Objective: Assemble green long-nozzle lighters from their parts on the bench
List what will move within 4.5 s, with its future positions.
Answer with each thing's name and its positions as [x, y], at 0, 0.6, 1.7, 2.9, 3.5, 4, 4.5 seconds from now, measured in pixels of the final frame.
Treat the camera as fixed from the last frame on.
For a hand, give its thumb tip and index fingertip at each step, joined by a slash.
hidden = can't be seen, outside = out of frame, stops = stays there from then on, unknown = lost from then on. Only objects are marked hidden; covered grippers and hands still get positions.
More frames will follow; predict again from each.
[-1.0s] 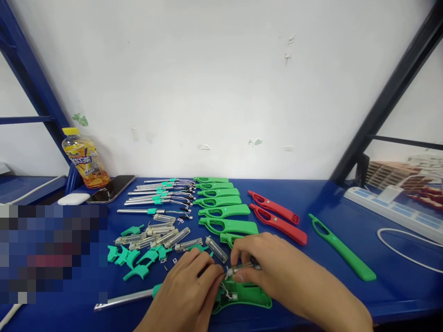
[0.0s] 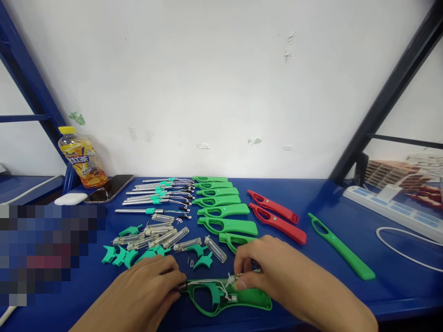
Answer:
green lighter body half with trigger: [230, 298] [231, 296] [230, 296] [230, 292] [222, 283] stops
long metal nozzle with teal collar: [149, 289] [146, 286] [123, 282] [122, 282] [112, 278] [113, 275] [116, 276]
screwdriver with dark red handle: hidden hidden hidden hidden [315, 264] [326, 275] hidden
left hand: [170, 274]/[186, 288] [175, 277]/[183, 300] [173, 282]/[185, 301] [160, 289]/[205, 279] [160, 278]/[196, 276] [159, 276]/[195, 278] [163, 277]/[195, 278]
right hand: [238, 284]/[238, 286] [242, 286]/[238, 288] [241, 286]/[242, 287] [244, 281]/[238, 281] [243, 277]/[231, 274] [244, 284]/[230, 274] [268, 251]/[260, 242]

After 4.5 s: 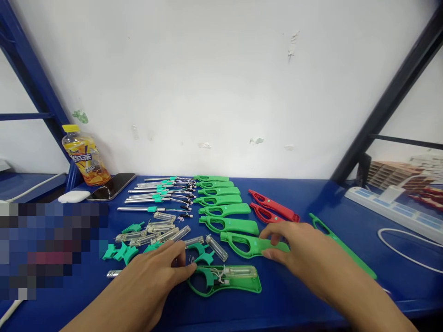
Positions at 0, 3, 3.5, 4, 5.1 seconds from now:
green lighter cover half: [343, 244] hidden [312, 273] [232, 286] [228, 276]
long metal nozzle with teal collar: [117, 274] hidden [175, 271] [118, 276] hidden
screwdriver with dark red handle: hidden hidden hidden [269, 265] [338, 287]
left hand: [163, 276]/[196, 277] [188, 263]/[194, 280] [191, 273]/[205, 230] [189, 265]/[215, 267] [177, 273]/[199, 271]

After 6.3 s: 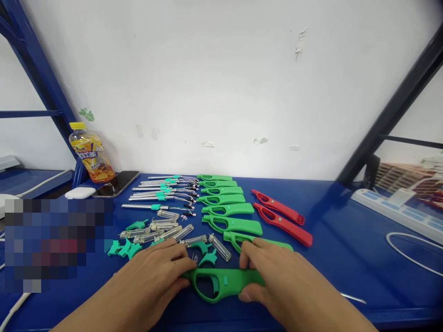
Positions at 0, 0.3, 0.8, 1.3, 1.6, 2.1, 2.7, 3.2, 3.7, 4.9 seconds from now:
green lighter cover half: [231, 283] [232, 282] [231, 283] [231, 283] [230, 283] [228, 283] [241, 284] [258, 285] [246, 288] [256, 276]
long metal nozzle with teal collar: hidden hidden hidden [122, 274] [122, 273] [162, 274] [161, 252] [130, 257] [143, 231] [107, 280]
screwdriver with dark red handle: [346, 295] [349, 295] [347, 298] [329, 283] [332, 287] [309, 282] [276, 274] [284, 263] [270, 277] [290, 249]
left hand: [177, 277]/[196, 280] [178, 277]/[199, 279] [183, 273]/[198, 283] [182, 268]/[189, 287] [184, 268]/[192, 285] [164, 274]/[175, 281] [186, 255]/[195, 252] [159, 266]/[195, 265] unknown
right hand: [252, 295]/[242, 271] [254, 293]/[243, 272] [252, 297]/[242, 271] [250, 299]/[246, 279] [250, 301]/[243, 276] [249, 298]/[239, 273] [249, 317]/[229, 277] outside/[242, 303] outside/[224, 309] [253, 265]/[239, 253]

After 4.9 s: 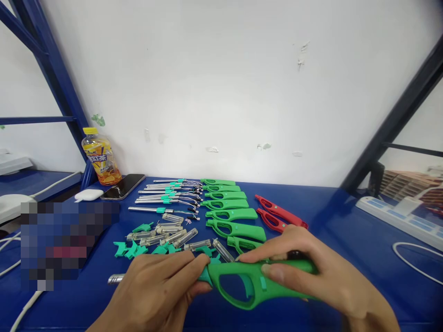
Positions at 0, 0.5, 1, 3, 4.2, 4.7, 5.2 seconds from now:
green lighter cover half: [262, 281] [253, 278] [250, 275] hidden hidden hidden hidden
long metal nozzle with teal collar: [122, 279] [113, 279] [90, 279] hidden [84, 326] stops
screwdriver with dark red handle: [296, 255] [287, 254] [281, 250] hidden hidden [253, 222] [253, 220]
tiny metal screw: hidden hidden hidden [189, 323] hidden hidden [206, 276]
left hand: [199, 272]/[211, 265] [199, 271]/[209, 265] [191, 264]/[209, 262] unknown
right hand: [259, 271]/[244, 258] [250, 268]/[237, 255] [244, 260]/[229, 253] unknown

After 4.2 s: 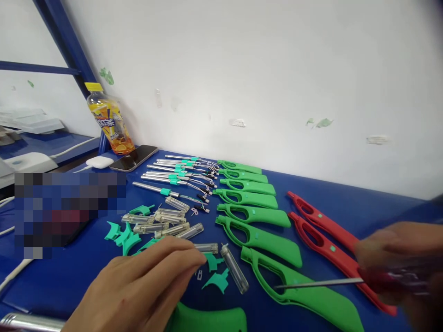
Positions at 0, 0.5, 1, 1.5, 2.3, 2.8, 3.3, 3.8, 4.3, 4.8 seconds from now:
green lighter body half with trigger: [208, 321] [208, 321] [208, 321] [208, 321] [208, 321] [208, 321] [197, 331] [193, 328] stops
long metal nozzle with teal collar: [42, 325] [42, 325] [42, 325] [42, 325] [42, 325] [42, 325] [65, 330] [66, 327] stops
screwdriver with dark red handle: hidden [311, 285] [308, 278] [319, 277] [320, 279] [323, 287] hidden outside [290, 326] outside
tiny metal screw: hidden hidden [211, 261] [214, 250] [214, 250] [218, 258] hidden hidden hidden hidden
left hand: [189, 270]/[203, 262] [205, 278]/[218, 287] [207, 269]/[209, 285] [226, 293]/[221, 284] [218, 275]/[216, 272] [222, 291]/[219, 282] [238, 326]/[257, 307] [247, 324]/[264, 330] [238, 315]/[264, 321] [237, 316]/[263, 319]

